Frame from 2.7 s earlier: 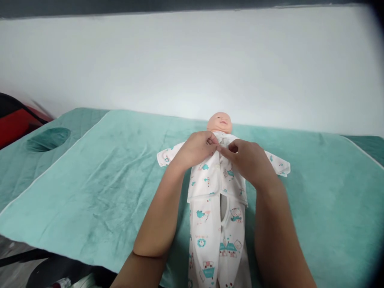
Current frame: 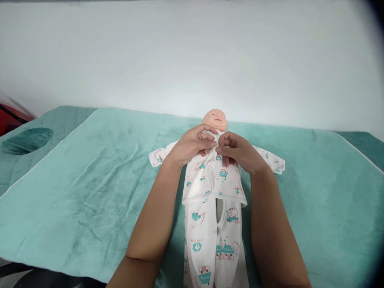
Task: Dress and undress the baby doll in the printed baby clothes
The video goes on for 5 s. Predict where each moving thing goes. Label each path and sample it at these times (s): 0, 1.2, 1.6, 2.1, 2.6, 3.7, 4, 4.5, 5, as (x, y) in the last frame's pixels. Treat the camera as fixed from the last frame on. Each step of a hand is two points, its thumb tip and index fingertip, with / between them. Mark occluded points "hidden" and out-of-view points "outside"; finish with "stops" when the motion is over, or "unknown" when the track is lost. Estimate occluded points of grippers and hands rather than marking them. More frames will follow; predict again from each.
left hand: (218, 145)/(217, 136) (209, 158)/(209, 160) (209, 175)/(211, 172) (210, 172)/(208, 174) (215, 171)/(211, 173) (216, 167)/(212, 166) (217, 170)/(211, 166) (207, 173)/(208, 164) (208, 172)/(207, 163)
right hand: (216, 149)/(220, 146) (205, 167)/(218, 172) (216, 165)/(222, 177) (212, 172)/(218, 177) (221, 167)/(224, 174) (217, 173)/(218, 168) (214, 175)/(219, 171) (213, 175)/(218, 169) (214, 170)/(218, 169)

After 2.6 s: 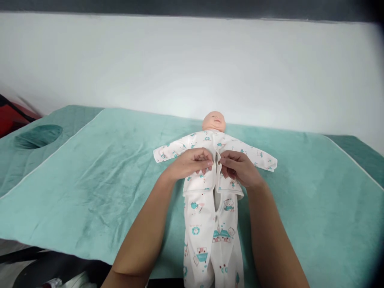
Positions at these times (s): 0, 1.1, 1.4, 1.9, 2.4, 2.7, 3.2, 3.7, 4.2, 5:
left hand: (214, 162)/(211, 165) (215, 159)/(211, 159) (215, 162)/(211, 159) (207, 165)/(208, 158) (208, 164)/(207, 156) (210, 164)/(207, 157) (212, 161)/(210, 155) (210, 160)/(214, 154) (209, 159)/(215, 157) (192, 178)/(183, 187)
right hand: (219, 159)/(221, 166) (215, 165)/(217, 161) (213, 167)/(218, 164) (212, 166)/(217, 162) (213, 162)/(217, 162) (212, 162)/(216, 160) (213, 163)/(215, 159) (226, 149)/(228, 150) (220, 152)/(219, 139) (238, 191)/(242, 202)

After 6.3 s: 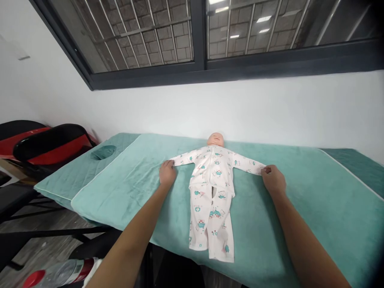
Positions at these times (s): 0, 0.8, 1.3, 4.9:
white and teal printed baby pants: (211, 222) (211, 216) (208, 214) (209, 217)
left hand: (171, 168)/(175, 161) (172, 166)/(174, 163) (172, 167)/(174, 163) (182, 210)/(187, 207)
right hand: (264, 169)/(265, 169) (215, 254)/(221, 261) (203, 246)/(197, 237) unknown

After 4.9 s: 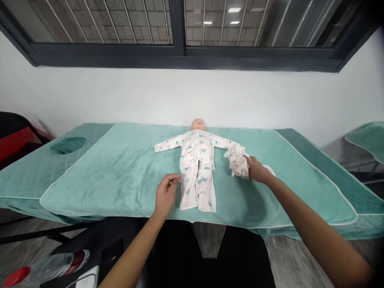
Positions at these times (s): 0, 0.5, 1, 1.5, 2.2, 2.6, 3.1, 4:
left hand: (175, 181)/(180, 178) (188, 138)/(191, 133) (191, 133)/(195, 131) (191, 133)/(196, 130) (191, 139)/(198, 137) (191, 139)/(198, 137) (192, 139)/(199, 138) (195, 147)/(196, 147)

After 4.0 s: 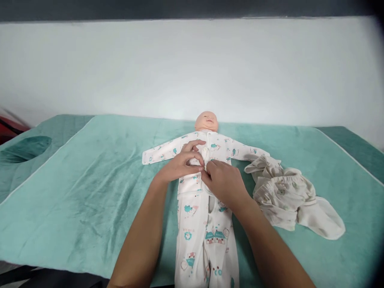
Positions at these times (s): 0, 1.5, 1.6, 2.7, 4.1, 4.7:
baby doll: (207, 123) (207, 123) (207, 123) (207, 123) (207, 123) (204, 131)
white and teal printed baby shirt: (207, 160) (209, 157) (208, 157) (209, 151) (233, 156) (176, 167)
left hand: (204, 169)/(204, 168) (206, 169)/(207, 162) (205, 167)/(207, 163) (201, 162)/(209, 162) (181, 145)/(186, 137) (169, 144)/(175, 140)
right hand: (205, 170)/(210, 175) (210, 165)/(214, 176) (210, 165)/(215, 176) (215, 157)/(214, 165) unknown

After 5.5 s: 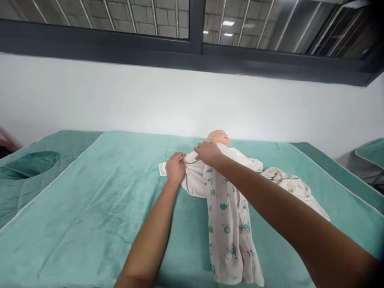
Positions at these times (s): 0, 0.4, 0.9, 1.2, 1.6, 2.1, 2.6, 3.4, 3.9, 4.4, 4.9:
baby doll: (218, 142) (223, 140) (217, 143) (217, 145) (217, 146) (209, 144) (206, 146) (200, 143) (209, 154) stops
white and teal printed baby shirt: (194, 176) (198, 176) (192, 177) (191, 176) (239, 170) (234, 168) (236, 169) (233, 169) (239, 170) (237, 167) (237, 167)
white and teal printed baby pants: (231, 220) (231, 220) (231, 220) (231, 220) (231, 220) (231, 220) (231, 220) (231, 220) (231, 220) (223, 216) (225, 218)
left hand: (180, 161)/(186, 156) (182, 166)/(186, 154) (180, 163)/(176, 162) (182, 166)/(177, 162) (218, 155)/(216, 147) (229, 160)/(228, 152) (230, 161)/(233, 156) (227, 153)/(227, 147) (212, 159)/(210, 156) (201, 183)/(198, 167) (198, 175)/(193, 182)
right hand: (196, 158)/(197, 154) (201, 153)/(203, 149) (216, 153)/(212, 147) (243, 164)/(241, 156) (247, 159)/(242, 155) (251, 158)/(246, 157) (251, 157)/(246, 158) (257, 156)/(254, 157) (255, 159)/(252, 155) (230, 176)/(229, 161) (237, 177)/(236, 178)

